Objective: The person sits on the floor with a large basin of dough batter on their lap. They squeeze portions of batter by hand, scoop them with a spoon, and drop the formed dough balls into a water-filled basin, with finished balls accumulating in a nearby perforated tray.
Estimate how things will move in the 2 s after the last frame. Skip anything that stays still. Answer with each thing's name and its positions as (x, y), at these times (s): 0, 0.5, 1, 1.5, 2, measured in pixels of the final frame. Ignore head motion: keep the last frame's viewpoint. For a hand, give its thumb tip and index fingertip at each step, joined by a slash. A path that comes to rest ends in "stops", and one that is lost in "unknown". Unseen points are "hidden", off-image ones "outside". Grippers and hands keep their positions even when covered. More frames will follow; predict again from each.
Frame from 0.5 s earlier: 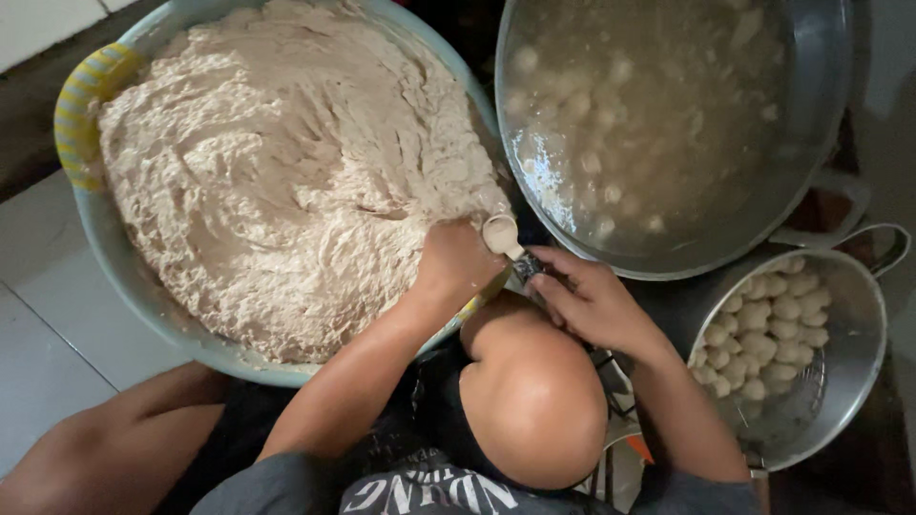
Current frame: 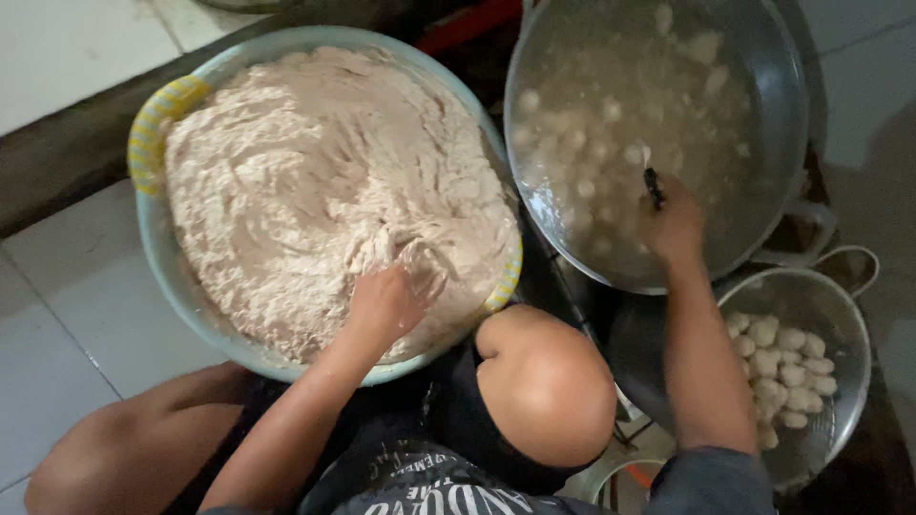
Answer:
small spoon with black handle: (648, 175) (495, 161) (397, 104) (393, 77) (393, 77)
left hand: (441, 282)/(419, 274) (428, 293)/(395, 251) (403, 267)/(372, 228) (250, 133)/(358, 69) (286, 147)/(388, 107)
right hand: (637, 187)/(651, 173) (538, 163)/(520, 139) (414, 84)/(375, 37) (349, 264)/(368, 246) (369, 210)/(359, 184)

